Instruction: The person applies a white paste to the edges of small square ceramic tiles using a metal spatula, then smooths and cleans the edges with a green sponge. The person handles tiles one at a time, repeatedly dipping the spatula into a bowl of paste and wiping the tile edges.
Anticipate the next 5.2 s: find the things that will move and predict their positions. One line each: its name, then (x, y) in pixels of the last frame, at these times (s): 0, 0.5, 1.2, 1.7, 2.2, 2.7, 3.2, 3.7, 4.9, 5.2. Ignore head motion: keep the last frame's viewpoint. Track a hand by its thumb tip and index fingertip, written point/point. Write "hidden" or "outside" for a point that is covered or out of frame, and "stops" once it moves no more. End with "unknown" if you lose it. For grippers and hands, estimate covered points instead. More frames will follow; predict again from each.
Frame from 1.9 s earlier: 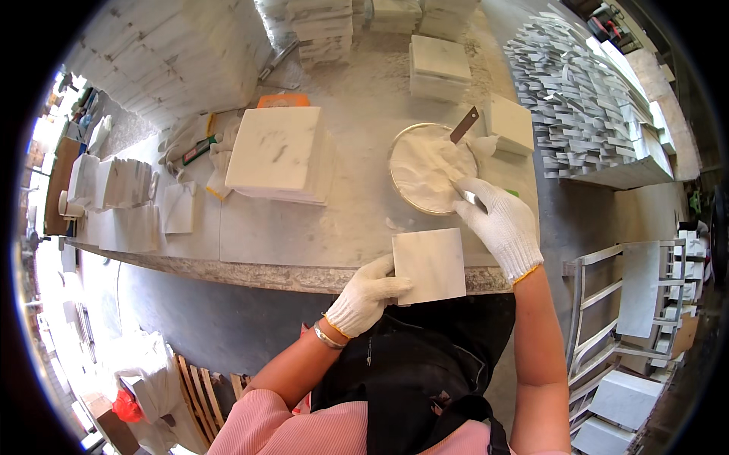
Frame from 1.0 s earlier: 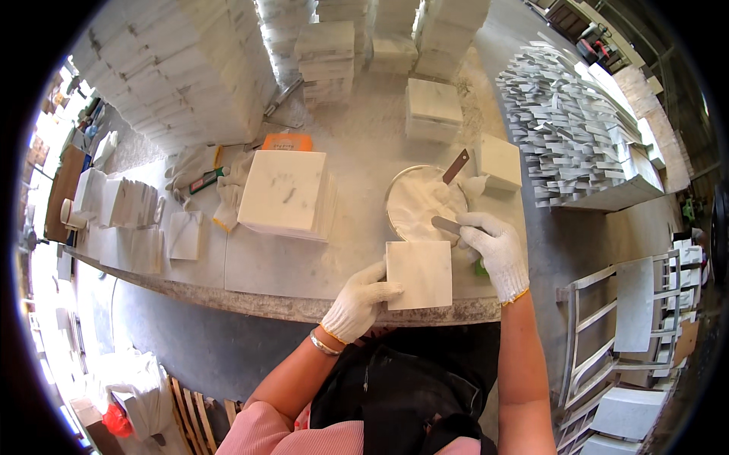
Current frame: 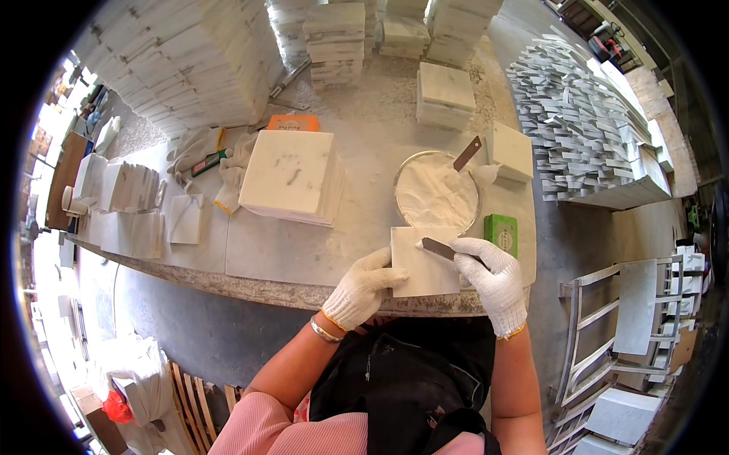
silver metal spatula blade: (441, 249) (445, 255) (447, 255) (462, 215) (475, 222) stops
small translucent squeeze bottle: (486, 174) (486, 174) (486, 174) (486, 174) (484, 172) (513, 180) (474, 260) (456, 265) (514, 227) (500, 186)
right hand: (462, 258)/(456, 247) (457, 274)/(457, 254) (467, 274)/(466, 257) (475, 212)/(474, 207) (487, 175)/(500, 160) (507, 184)/(514, 168) (473, 276)/(475, 247) (454, 276)/(457, 252) (510, 235)/(513, 216) (501, 192)/(504, 182)

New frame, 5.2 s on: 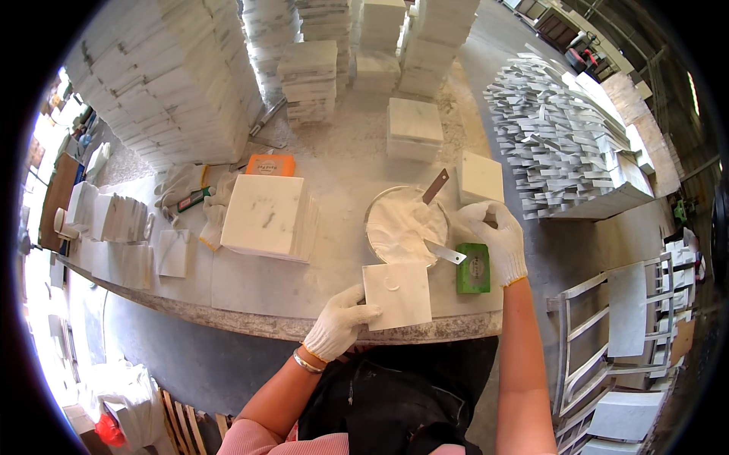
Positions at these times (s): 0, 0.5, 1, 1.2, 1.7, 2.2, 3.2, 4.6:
square white marble tile: (398, 296) (397, 295) (394, 267) (396, 226) (425, 265) (477, 299) (484, 300) (484, 299)
silver metal spatula blade: (445, 253) (445, 253) (454, 238) (465, 244) (506, 261) (522, 308) (514, 314) (502, 297)
left hand: (378, 307)/(390, 284) (378, 307)/(389, 286) (371, 281)/(381, 255) (381, 249)/(381, 218) (411, 280)/(416, 261) (468, 301)/(468, 290) (482, 297)/(481, 277) (466, 322)/(477, 285)
right hand: (474, 220)/(477, 209) (466, 241)/(470, 229) (466, 241)/(465, 234) (474, 249)/(474, 238) (507, 276)/(511, 260) (519, 319)/(515, 316) (514, 328)/(517, 324) (498, 311)/(502, 290)

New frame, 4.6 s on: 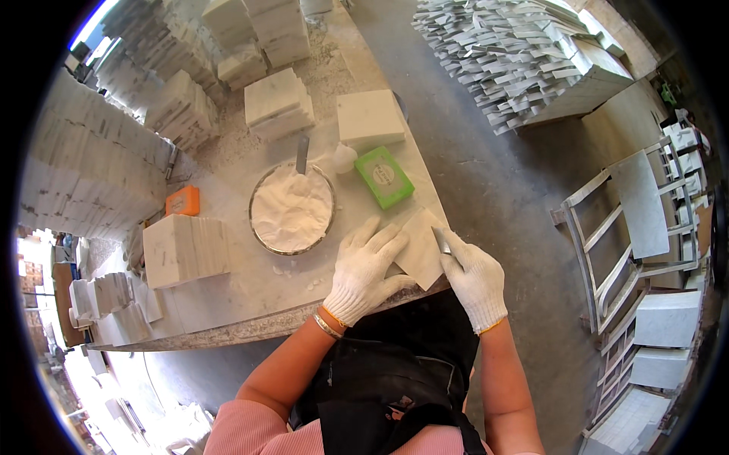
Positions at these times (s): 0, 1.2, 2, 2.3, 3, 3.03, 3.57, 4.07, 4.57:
silver metal spatula blade: (442, 241) (439, 242) (432, 239) (416, 234) (446, 238) (441, 236) (422, 232) (422, 229) (439, 228)
right hand: (447, 258)/(442, 232) (444, 257)/(440, 233) (440, 253)/(435, 229) (428, 248)/(424, 225) (449, 249)/(441, 225) (445, 249)/(438, 225) (431, 246)/(426, 227) (435, 242)/(421, 220) (442, 248)/(444, 213)

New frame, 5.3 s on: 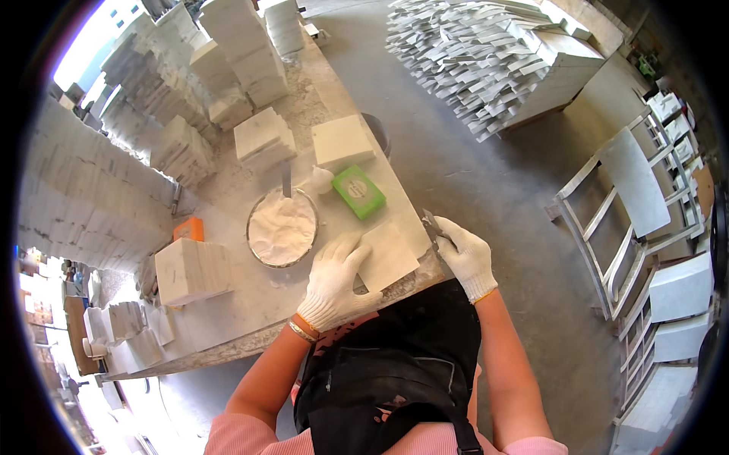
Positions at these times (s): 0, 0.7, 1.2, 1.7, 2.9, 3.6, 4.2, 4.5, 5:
silver metal spatula blade: (434, 225) (433, 228) (432, 230) (408, 249) (377, 257) (438, 278) (437, 282) (444, 285) (451, 291)
left hand: (376, 294)/(367, 246) (372, 293)/(364, 248) (372, 293)/(358, 243) (378, 296)/(353, 241) (379, 293)/(353, 241) (404, 284)/(395, 241) (403, 282)/(392, 241) (406, 316)/(403, 271) (389, 283)/(366, 227)
right hand: (442, 239)/(437, 219) (464, 255)/(454, 239) (442, 242)/(438, 241) (418, 261)/(415, 246) (392, 267)/(387, 253) (444, 297)/(443, 276) (442, 302)/(443, 280) (448, 302)/(449, 281) (450, 298)/(448, 295)

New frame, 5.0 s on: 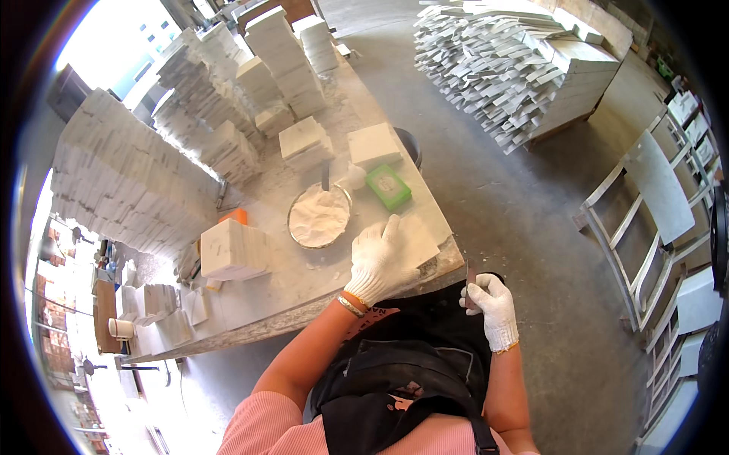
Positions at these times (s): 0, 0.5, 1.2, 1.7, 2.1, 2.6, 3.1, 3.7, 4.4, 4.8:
square white marble tile: (408, 243) (449, 277) (510, 324) (514, 328) (422, 237) (304, 138) (305, 133) (298, 135) stops
silver metal spatula blade: (472, 279) (470, 283) (542, 324) (569, 334) (556, 312) (534, 292) (522, 288) (424, 264) (385, 300) (382, 288)
left hand: (415, 271)/(395, 218) (460, 306)/(434, 249) (489, 342)/(498, 334) (486, 342)/(496, 343) (395, 254)/(414, 246) (298, 150)/(304, 146) (296, 145)/(295, 141) (395, 269)/(400, 257) (383, 287)/(388, 298) (334, 288)/(349, 294)
right hand: (471, 285)/(470, 284) (471, 292)/(469, 286) (545, 339)/(545, 333) (568, 346)/(566, 344) (563, 310)/(557, 310) (538, 296)/(531, 290) (523, 286)/(518, 280) (431, 280)/(425, 266) (396, 320)/(399, 283) (389, 307)/(395, 274)

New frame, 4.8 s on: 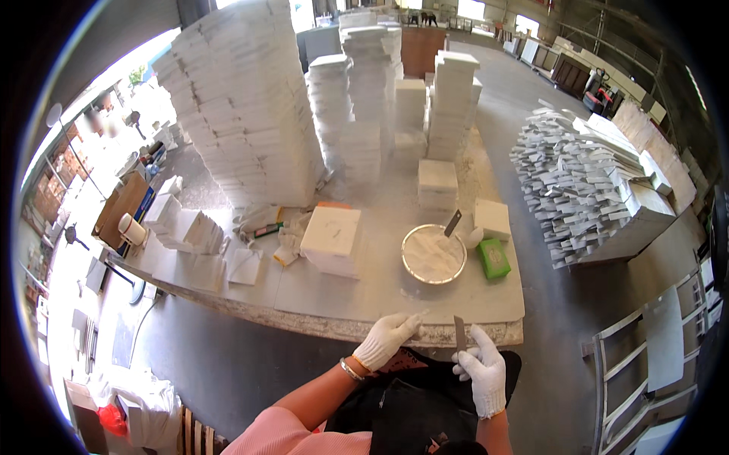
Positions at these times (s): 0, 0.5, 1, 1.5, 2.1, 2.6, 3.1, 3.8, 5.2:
silver metal spatula blade: (460, 336) (429, 324) (419, 321) (418, 322) (449, 329) (453, 345) (457, 340) (453, 343) (463, 340)
dark brownish metal spatula blade: (452, 223) (452, 223) (452, 223) (449, 236) (461, 307) (460, 328) (468, 326) (485, 312) (483, 321)
left hand: (419, 319)/(421, 330) (430, 339)/(437, 344) (412, 330)/(413, 343) (411, 329)/(415, 338) (443, 341)/(448, 334) (456, 351)/(457, 352) (451, 352)/(450, 352) (447, 354)/(449, 351) (452, 354)/(455, 345)
right hand: (463, 353)/(472, 328) (431, 354)/(441, 325) (462, 234)/(461, 216) (467, 224)/(466, 223) (472, 323)/(473, 308) (466, 344)/(470, 328) (471, 341)/(473, 325) (487, 332)/(493, 318) (487, 338)/(488, 333)

